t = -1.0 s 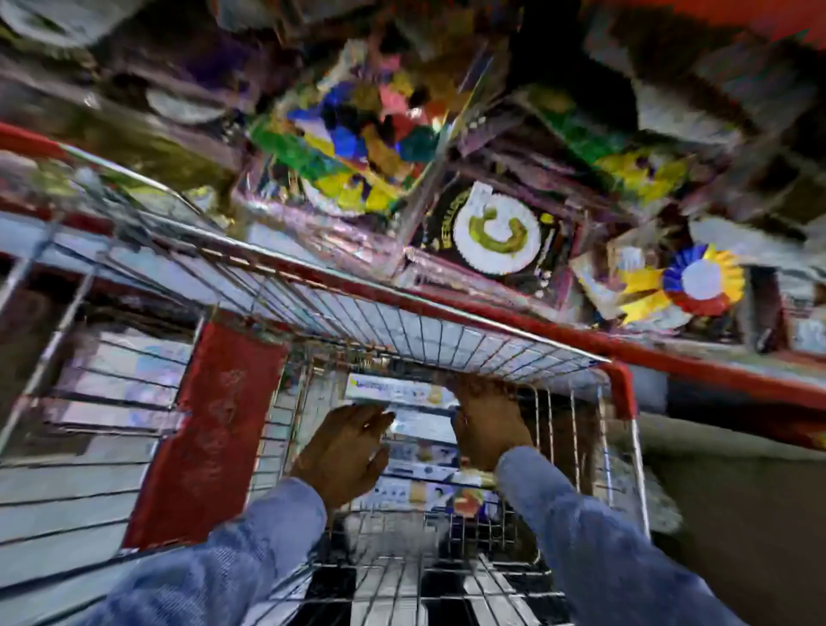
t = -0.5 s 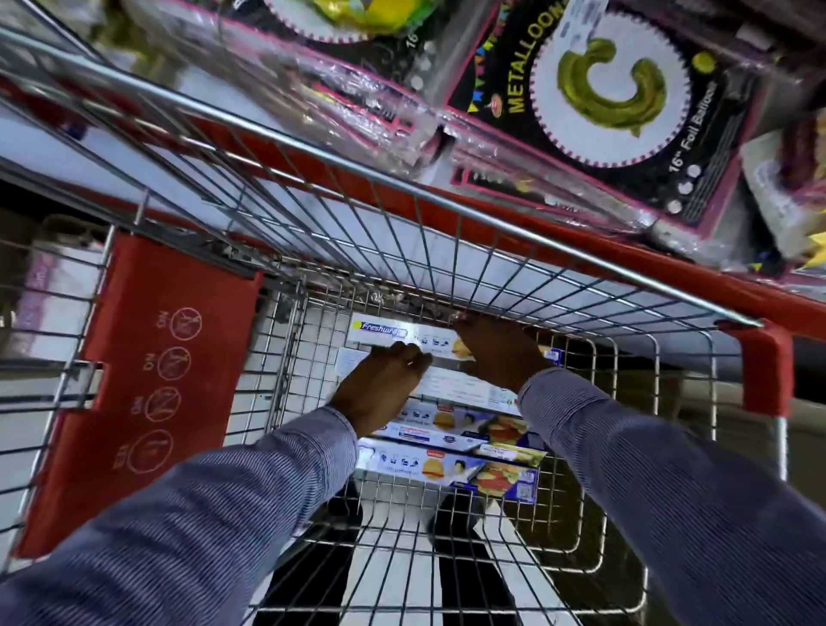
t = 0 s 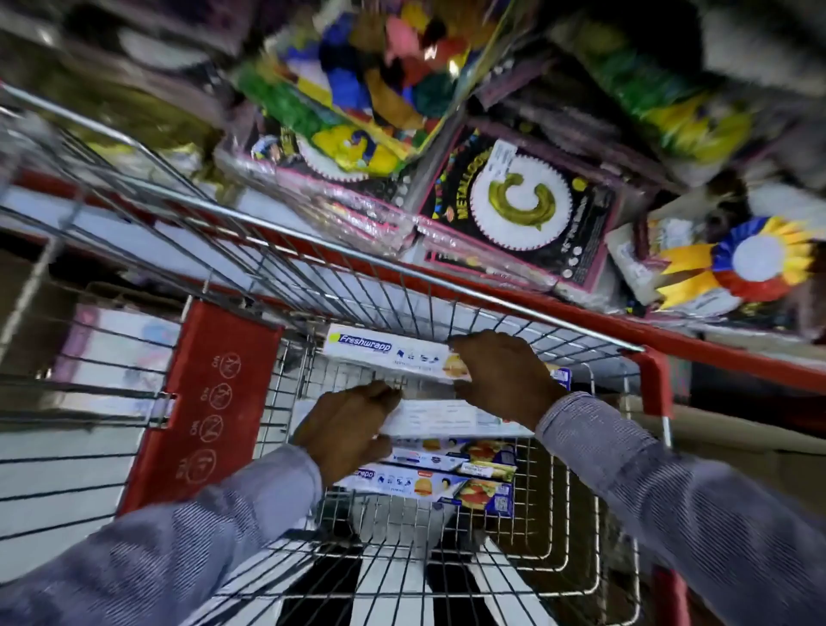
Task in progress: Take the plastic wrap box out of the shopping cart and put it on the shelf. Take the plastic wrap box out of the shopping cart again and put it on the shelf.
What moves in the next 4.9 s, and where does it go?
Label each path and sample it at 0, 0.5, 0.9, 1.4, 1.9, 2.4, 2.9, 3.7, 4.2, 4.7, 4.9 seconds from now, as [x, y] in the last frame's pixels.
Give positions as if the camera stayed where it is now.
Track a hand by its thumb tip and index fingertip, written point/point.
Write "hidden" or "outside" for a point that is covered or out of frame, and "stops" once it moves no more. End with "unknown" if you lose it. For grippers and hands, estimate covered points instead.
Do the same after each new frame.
white Freshwrapp plastic wrap box: [426, 453] [426, 453] [426, 453] [426, 453] [426, 453] [426, 453] [426, 453] [426, 453] [422, 424] [424, 388] [438, 333]
white Freshwrapp plastic wrap box: [416, 485] [416, 485] [416, 485] [416, 485] [416, 485] [416, 485] [416, 485] [416, 485] [416, 484] [407, 471] [381, 442]

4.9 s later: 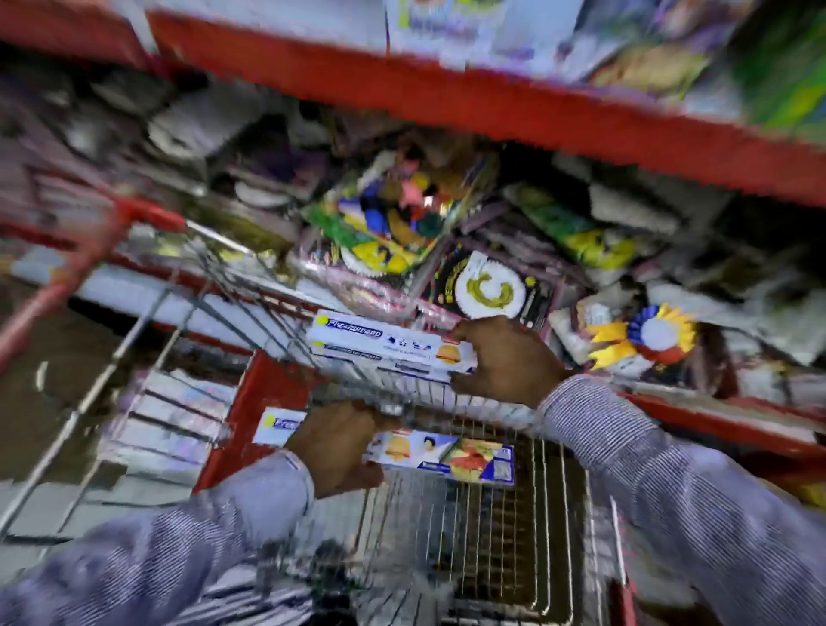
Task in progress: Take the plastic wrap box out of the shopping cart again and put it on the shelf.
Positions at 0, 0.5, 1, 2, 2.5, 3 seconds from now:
white Freshwrapp plastic wrap box: [423, 354] outside outside outside outside outside
white Freshwrapp plastic wrap box: [387, 447] [455, 62] outside outside outside outside
left hand: [381, 473]/[397, 421] [452, 122]/outside outside outside outside outside
right hand: [441, 382]/[447, 338] outside outside outside outside outside

